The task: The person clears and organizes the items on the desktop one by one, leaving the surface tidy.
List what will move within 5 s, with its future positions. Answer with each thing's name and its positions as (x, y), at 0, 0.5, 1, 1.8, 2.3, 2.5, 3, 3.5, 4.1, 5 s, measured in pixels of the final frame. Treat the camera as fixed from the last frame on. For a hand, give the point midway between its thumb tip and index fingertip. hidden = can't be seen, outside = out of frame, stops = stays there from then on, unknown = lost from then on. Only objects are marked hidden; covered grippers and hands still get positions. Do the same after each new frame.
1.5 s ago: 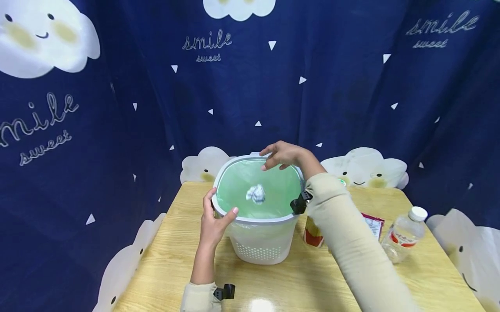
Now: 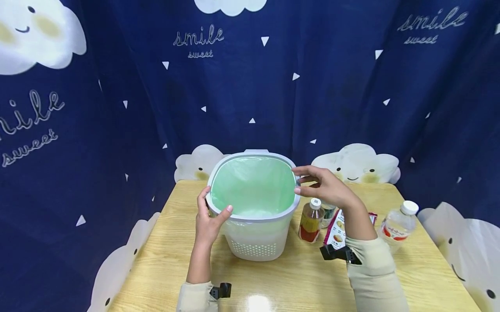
tea bottle with yellow and red label: (311, 221) (311, 221) (311, 221) (311, 221) (311, 221) (311, 221) (309, 220) (313, 216) (321, 215) (328, 197)
right hand: (296, 181) (310, 187) (321, 196) (327, 208) (321, 213) (318, 215) (315, 214) (320, 210) (332, 206) (342, 186)

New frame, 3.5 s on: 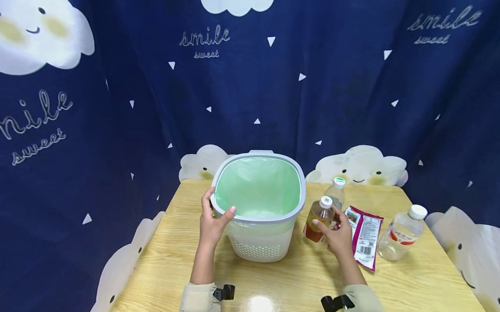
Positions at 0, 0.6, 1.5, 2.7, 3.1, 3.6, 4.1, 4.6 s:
tea bottle with yellow and red label: (319, 219) (328, 219) (336, 199) (324, 164) (312, 155) (298, 151) (280, 150) (270, 156)
right hand: (325, 212) (337, 209) (348, 189) (332, 154) (320, 145) (304, 140) (288, 140) (276, 146)

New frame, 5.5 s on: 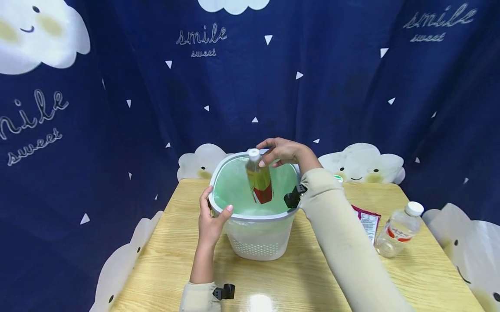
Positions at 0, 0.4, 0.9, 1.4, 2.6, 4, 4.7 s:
tea bottle with yellow and red label: (259, 178) (253, 209) stops
clear water bottle with green label: (337, 180) (337, 180) (337, 180) (337, 180) (337, 180) (337, 180) (326, 202)
right hand: (261, 157) (276, 159) (295, 168) (313, 175) (346, 190) (339, 189) (333, 189)

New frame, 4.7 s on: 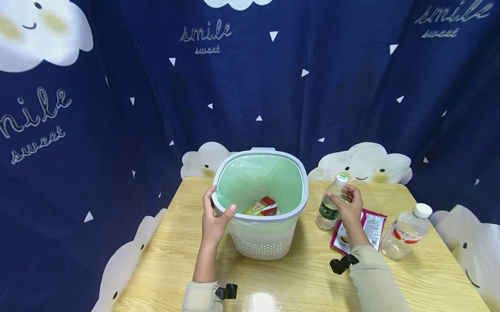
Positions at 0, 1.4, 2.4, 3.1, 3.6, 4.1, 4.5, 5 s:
clear water bottle with green label: (331, 203) (336, 203) (340, 172) (338, 153) (326, 143) (306, 137) (290, 139) (275, 147)
right hand: (338, 189) (343, 188) (348, 158) (347, 139) (335, 124) (314, 119) (296, 120) (280, 129)

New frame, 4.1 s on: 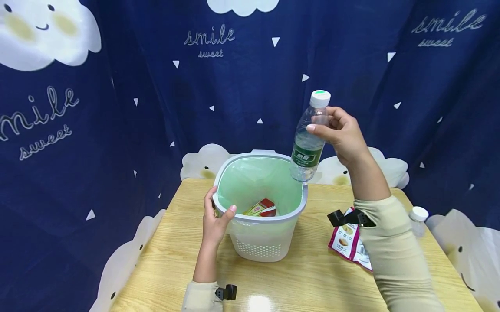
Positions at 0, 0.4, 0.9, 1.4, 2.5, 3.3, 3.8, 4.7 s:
clear water bottle with green label: (309, 138) (294, 140) (278, 148) (268, 159) (269, 204) stops
right hand: (315, 122) (297, 123) (281, 132) (267, 144) (270, 155) (293, 167) (309, 176) (333, 196)

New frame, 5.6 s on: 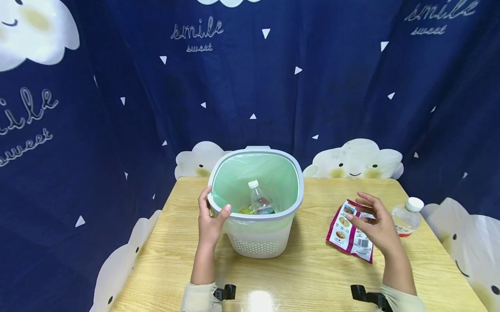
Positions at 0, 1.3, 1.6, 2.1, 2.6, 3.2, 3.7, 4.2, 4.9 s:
clear bottle with red and white label: (403, 223) (403, 223) (403, 223) (403, 223) (399, 226) (401, 228) (406, 233) (390, 227) (366, 205)
right hand: (355, 204) (410, 223) (416, 224) (417, 220) (408, 216) (412, 219) (415, 226) (397, 219) (374, 198)

